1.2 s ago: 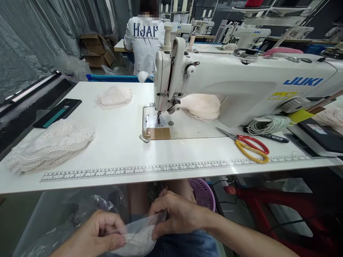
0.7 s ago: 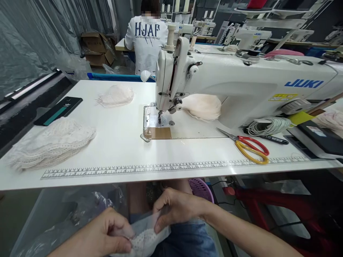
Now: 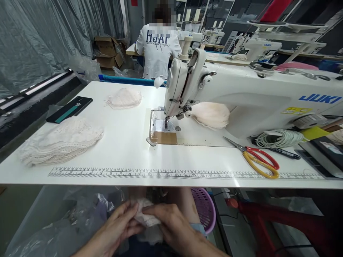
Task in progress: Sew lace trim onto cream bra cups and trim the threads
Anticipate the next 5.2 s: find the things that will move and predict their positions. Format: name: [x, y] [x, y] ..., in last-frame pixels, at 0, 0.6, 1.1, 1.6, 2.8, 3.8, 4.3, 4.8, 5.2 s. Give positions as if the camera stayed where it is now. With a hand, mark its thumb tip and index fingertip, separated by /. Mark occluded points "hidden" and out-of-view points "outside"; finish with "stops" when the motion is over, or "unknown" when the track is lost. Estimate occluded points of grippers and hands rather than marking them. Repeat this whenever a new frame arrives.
cream lace bra cup piece with mesh lining: [148, 220] [157, 228] [155, 236] [161, 239] [156, 245] [163, 243] [164, 239] [156, 243] [158, 243]
left hand: [141, 202]/[139, 203] [151, 220]/[146, 233] [157, 227]/[147, 247] [154, 238]/[151, 247] [147, 247]/[155, 250] [155, 251]/outside outside [151, 250]/[144, 256] [150, 252]/outside
right hand: [153, 218]/[142, 215] [165, 219]/[165, 230] [169, 233]/[163, 234] [168, 245]/[162, 236] [168, 234]/[167, 231] [172, 249]/[166, 238] [167, 256]/[162, 240] [167, 246]/[164, 241] outside/[164, 244]

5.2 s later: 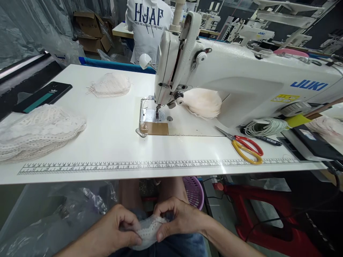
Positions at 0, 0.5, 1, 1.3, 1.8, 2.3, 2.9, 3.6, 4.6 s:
cream lace bra cup piece with mesh lining: [147, 231] [147, 230] [144, 233] [145, 229] [147, 229] [146, 231] [145, 229] [144, 228] [157, 202]
left hand: [141, 240]/[138, 246] [142, 237]/[137, 245] [136, 247]/[143, 247] [142, 249]/[138, 247] [143, 234]/[133, 243] [143, 237]/[137, 243] [141, 235]/[137, 241] [138, 228]/[134, 237] [86, 103]/[82, 98]
right hand: [160, 246]/[154, 232] [154, 238]/[152, 229] [155, 233]/[154, 224] [151, 235]/[151, 227] [150, 242]/[154, 228] [153, 241]/[156, 233] [153, 239]/[153, 228] [155, 249]/[155, 217] [163, 200]/[165, 189]

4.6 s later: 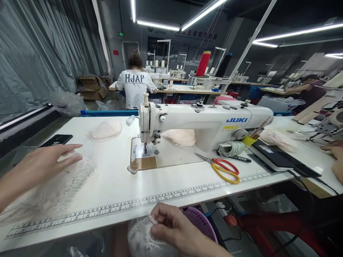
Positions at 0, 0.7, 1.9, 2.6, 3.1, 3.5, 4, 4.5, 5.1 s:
cream lace bra cup piece with mesh lining: [146, 239] outside outside outside outside outside outside [147, 226] [139, 170]
cream floral lace panel: [70, 182] [76, 177] stops
left hand: [88, 153]/[84, 148] [160, 256]/outside outside unknown
right hand: [150, 234]/[154, 225] [162, 239]/[165, 245] [187, 248]/[182, 253] [213, 248]/[209, 254] outside outside outside [154, 223]/[156, 229] [157, 158]/[149, 159]

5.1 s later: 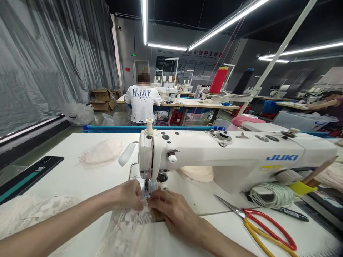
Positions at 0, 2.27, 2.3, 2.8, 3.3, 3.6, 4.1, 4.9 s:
cream lace bra cup piece with mesh lining: [131, 227] [138, 208] [139, 208] [140, 207] [142, 204] [144, 204] [137, 244] outside
left hand: [139, 210]/[133, 202] [136, 192]/[149, 189] [136, 191]/[149, 188] [134, 192]/[149, 186] [138, 193]/[148, 187] [139, 188]/[143, 184] [128, 230]/[137, 210] outside
right hand: [159, 207]/[148, 209] [154, 203]/[146, 199] [154, 203]/[146, 199] [154, 203]/[147, 199] [157, 202]/[148, 195] [160, 198]/[152, 195] [153, 224]/[150, 228] unknown

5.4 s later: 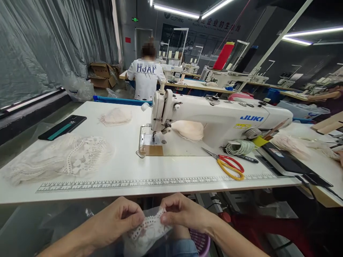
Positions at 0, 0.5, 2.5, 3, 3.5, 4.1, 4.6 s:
cream lace bra cup piece with mesh lining: [147, 231] [146, 230] hidden hidden hidden [164, 256] [160, 242]
cream floral lace panel: [87, 156] [87, 156] [87, 156] [97, 159] [140, 218] [137, 256] hidden
left hand: [150, 220]/[140, 235] [148, 227]/[144, 236] [111, 170]/[114, 176] [106, 132]/[102, 133] [144, 215]/[148, 194] [150, 238]/[147, 249] [166, 229]/[159, 229]
right hand: [162, 222]/[162, 224] [155, 227]/[154, 226] unknown

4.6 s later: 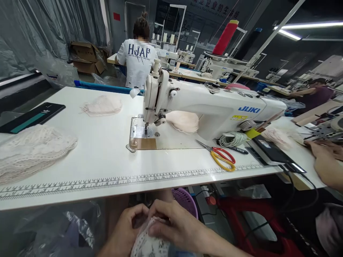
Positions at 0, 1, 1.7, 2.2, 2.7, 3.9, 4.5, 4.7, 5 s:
cream lace bra cup piece with mesh lining: [152, 241] [152, 241] [145, 250] [144, 250] [145, 250] [147, 245] [144, 247] [143, 250] [149, 243]
left hand: [158, 226]/[151, 226] [153, 235]/[148, 239] [138, 256]/[140, 251] [136, 256]/outside outside [139, 250]/[140, 256] [131, 253]/outside [131, 252]/outside outside
right hand: [151, 236]/[150, 227] [150, 234]/[152, 221] [149, 253]/[154, 240] [149, 251]/[148, 247] outside/[155, 243] [156, 244]/[153, 237] [155, 243]/[154, 237] [153, 241]/[154, 237] [154, 237]/[157, 234]

